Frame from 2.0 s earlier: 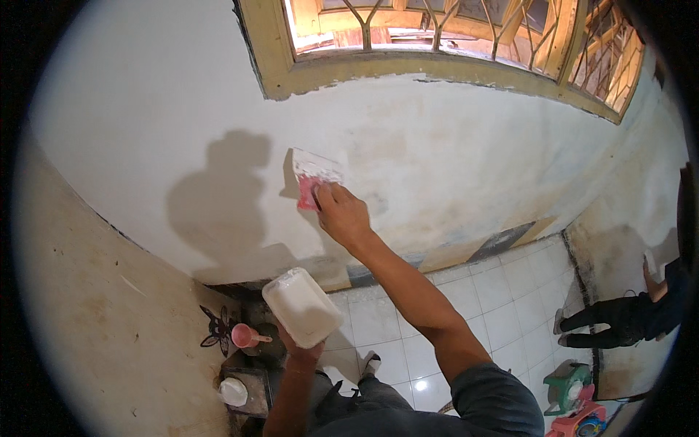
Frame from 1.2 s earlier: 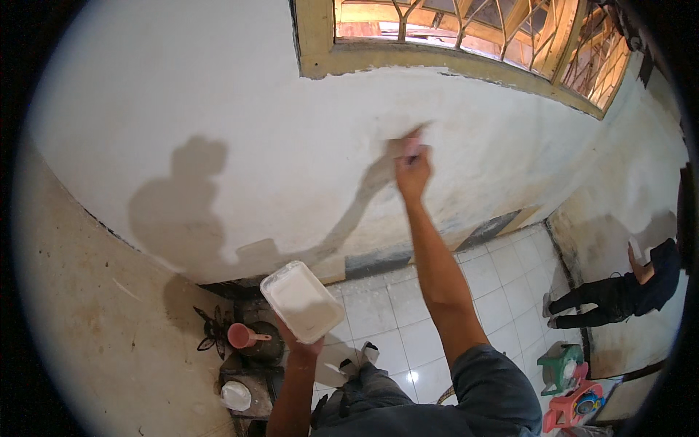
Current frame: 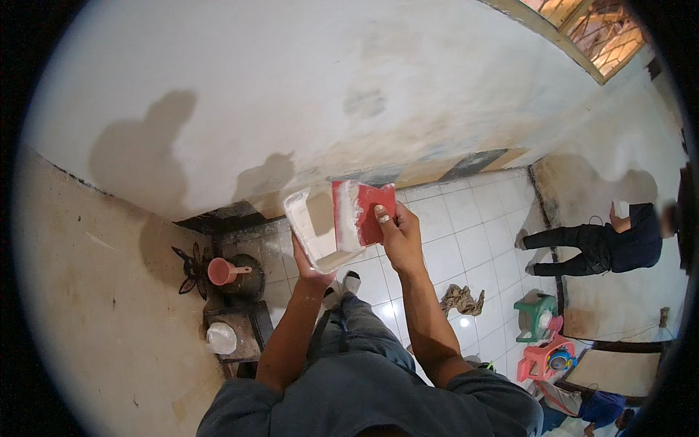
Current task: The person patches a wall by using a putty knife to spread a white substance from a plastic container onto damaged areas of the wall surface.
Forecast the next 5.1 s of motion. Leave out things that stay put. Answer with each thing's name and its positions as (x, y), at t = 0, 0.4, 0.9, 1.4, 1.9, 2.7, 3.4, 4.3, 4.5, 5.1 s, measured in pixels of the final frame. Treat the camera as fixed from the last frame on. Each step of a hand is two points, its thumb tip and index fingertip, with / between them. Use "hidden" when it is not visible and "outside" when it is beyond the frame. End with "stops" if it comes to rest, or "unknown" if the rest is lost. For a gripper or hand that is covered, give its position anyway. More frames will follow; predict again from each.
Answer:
red plastic putty knife: (363, 214) (333, 228) (346, 228) (361, 225) (343, 203) (331, 186) (341, 168) (329, 171) (337, 194) (321, 178)
white rectangular plastic container: (321, 227) (327, 230) (320, 235) (321, 240) (317, 247) (307, 261) (303, 255) (299, 266) (296, 264) (302, 268)
left hand: (293, 227)/(314, 206) (302, 227)/(327, 209) (291, 231)/(316, 212) (292, 242)/(312, 224) (294, 252)/(309, 240) (284, 266)/(300, 254) (285, 256)/(303, 247) (278, 270)/(292, 259) (275, 268)/(293, 254) (280, 270)/(299, 258)
right hand: (379, 204)/(370, 204) (341, 219)/(347, 218) (357, 219)/(350, 219) (367, 230)/(366, 224) (345, 209)/(345, 209) (330, 184)/(331, 184) (344, 180)/(343, 176) (335, 180)/(333, 177) (339, 203)/(338, 202) (326, 176)/(324, 178)

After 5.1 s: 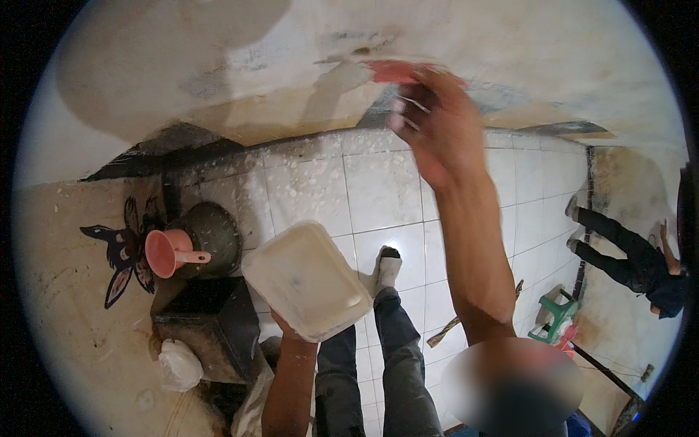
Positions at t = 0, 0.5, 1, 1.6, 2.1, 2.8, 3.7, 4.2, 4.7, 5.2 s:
red plastic putty knife: (402, 72) (410, 132) (520, 90) (454, 98) (597, 101) (359, 71) (446, 89) (221, 73) (400, 282) (350, 273)
white rectangular plastic container: (307, 281) (302, 273) (325, 271) (353, 266) (368, 272) (304, 292) (310, 297) (308, 297) (330, 273) (338, 263)
left hand: (259, 286)/(302, 252) (259, 282)/(299, 243) (281, 274)/(306, 249) (309, 274)/(331, 246) (314, 277)/(349, 238) (259, 300)/(288, 267) (258, 307)/(290, 270) (260, 307)/(288, 272) (280, 278)/(324, 234) (288, 267)/(312, 233)
right hand: (421, 70)/(410, 76) (414, 140)/(411, 140) (539, 119)/(524, 113) (455, 96)/(450, 100) (600, 148)/(596, 132) (329, 98)/(346, 101) (429, 128)/(434, 135) (241, 137)/(243, 126) (441, 285)/(469, 279) (382, 278)/(387, 241)

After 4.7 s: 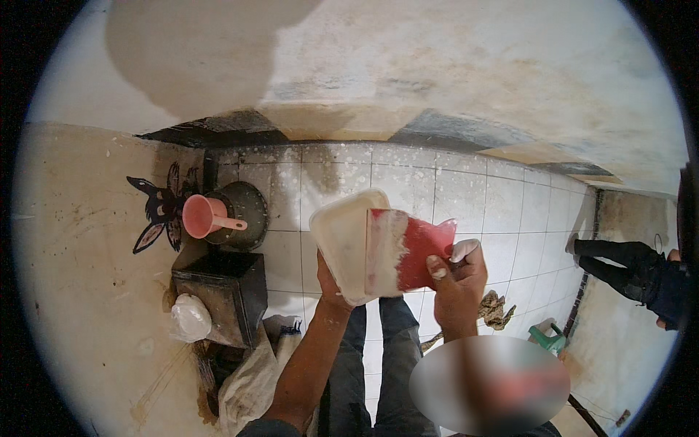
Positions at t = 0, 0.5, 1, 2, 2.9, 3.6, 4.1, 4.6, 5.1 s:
red plastic putty knife: (405, 252) (371, 243) (365, 240) (366, 237) (398, 185) (314, 104) (319, 133) (307, 95) (302, 92)
white rectangular plastic container: (354, 246) (360, 241) (362, 239) (362, 235) (324, 229) (241, 236) (235, 239) (236, 244) (211, 241)
left hand: (317, 242)/(353, 217) (319, 240)/(345, 215) (314, 232)/(358, 210) (315, 225)/(368, 206) (284, 237)/(309, 214) (204, 244)/(231, 220) (203, 243)/(228, 223) (205, 248)/(230, 227) (186, 223)/(205, 209)
right hand: (433, 258)/(453, 258) (393, 249)/(400, 225) (386, 247)/(395, 225) (379, 243)/(391, 228) (410, 200)/(401, 180) (321, 97)/(321, 92) (325, 141)/(327, 134) (319, 96)/(316, 93) (284, 104)/(294, 103)

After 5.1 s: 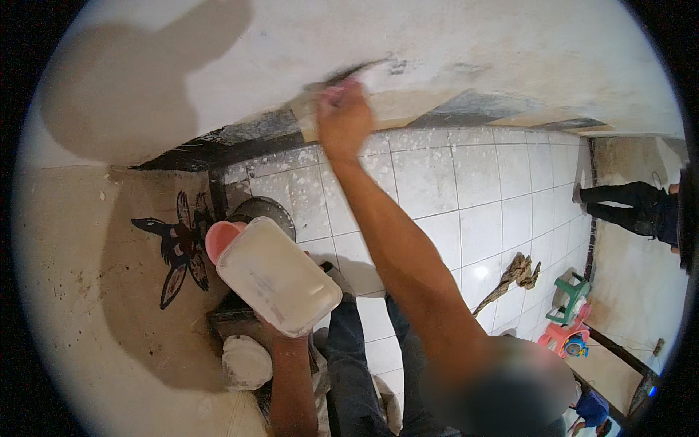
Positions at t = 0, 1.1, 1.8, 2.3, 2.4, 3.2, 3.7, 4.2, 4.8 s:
red plastic putty knife: (344, 83) (375, 186) (448, 240) (473, 222) (481, 219) (473, 213) (472, 175) (436, 138) (377, 130)
white rectangular plastic container: (278, 275) (302, 275) (403, 236) (449, 223) (453, 221) (456, 216) (417, 198) (373, 203) (347, 246)
left hand: (234, 262)/(265, 238) (268, 281)/(288, 254) (352, 234)/(390, 206) (413, 209)/(445, 194) (420, 208)/(449, 193) (428, 199)/(455, 192) (384, 195)/(409, 176) (337, 210)/(359, 187) (316, 257)/(335, 234)
right hand: (324, 99)/(336, 96) (378, 195)/(380, 188) (465, 229)/(463, 222) (488, 215)/(486, 208) (493, 213)/(491, 209) (488, 203)/(481, 201) (494, 173)/(485, 170) (454, 150)/(451, 146) (387, 139)/(390, 137)

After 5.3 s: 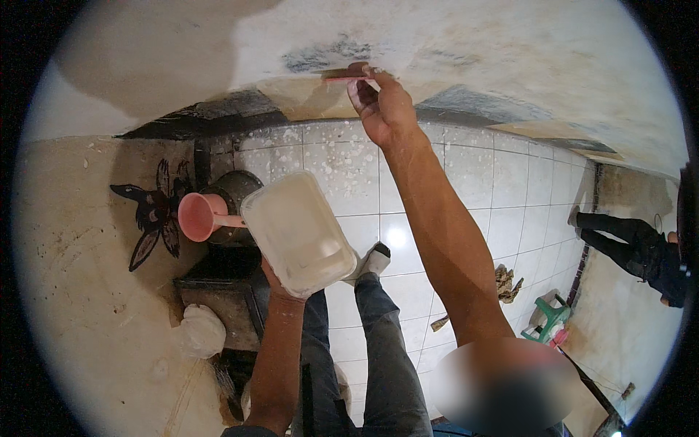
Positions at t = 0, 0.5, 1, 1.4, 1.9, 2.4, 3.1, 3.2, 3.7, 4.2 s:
red plastic putty knife: (352, 78) (376, 90) (344, 91) (336, 101) (315, 28) (387, 120) (343, 123) (353, 126) (353, 97) (373, 77)
white rectangular plastic container: (299, 233) (289, 235) (276, 242) (276, 242) (261, 248) (261, 242) (266, 247) (269, 245) (266, 250) (263, 251)
left hand: (262, 239)/(288, 217) (254, 239)/(280, 219) (243, 249)/(268, 229) (240, 249)/(266, 226) (229, 253)/(253, 232) (229, 249)/(253, 229) (235, 250)/(259, 230) (237, 251)/(260, 232) (235, 254)/(260, 233) (231, 253)/(258, 231)
right hand: (370, 72)/(370, 68) (398, 112)/(397, 105) (353, 91)/(350, 88) (349, 116)/(350, 111) (355, 20)/(347, 13) (390, 133)/(394, 127) (347, 136)/(354, 126) (354, 136)/(358, 128) (366, 118)/(369, 109) (384, 92)/(391, 82)

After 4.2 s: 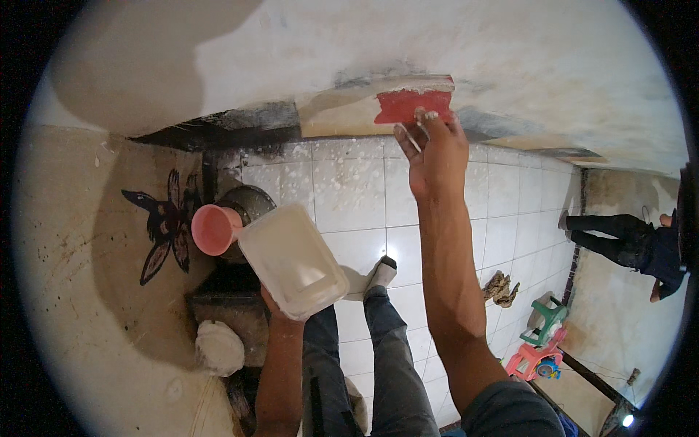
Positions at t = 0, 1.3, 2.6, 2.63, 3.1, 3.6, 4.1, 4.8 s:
red plastic putty knife: (415, 99) (345, 54) (599, 278) (598, 277) (655, 336) (616, 396) (613, 382) (653, 346)
white rectangular plastic container: (293, 261) (298, 259) (504, 369) (503, 372) (530, 390) (580, 416) (606, 405) (607, 390)
left hand: (260, 264)/(286, 242) (262, 265)/(291, 239) (444, 401)/(515, 346) (450, 403)/(519, 346) (493, 421)/(558, 356) outside/(625, 370) unknown
right hand: (426, 113)/(428, 105) (328, 99)/(336, 86) (609, 286)/(607, 273) (608, 285)/(606, 272) (657, 338)/(662, 319) unknown

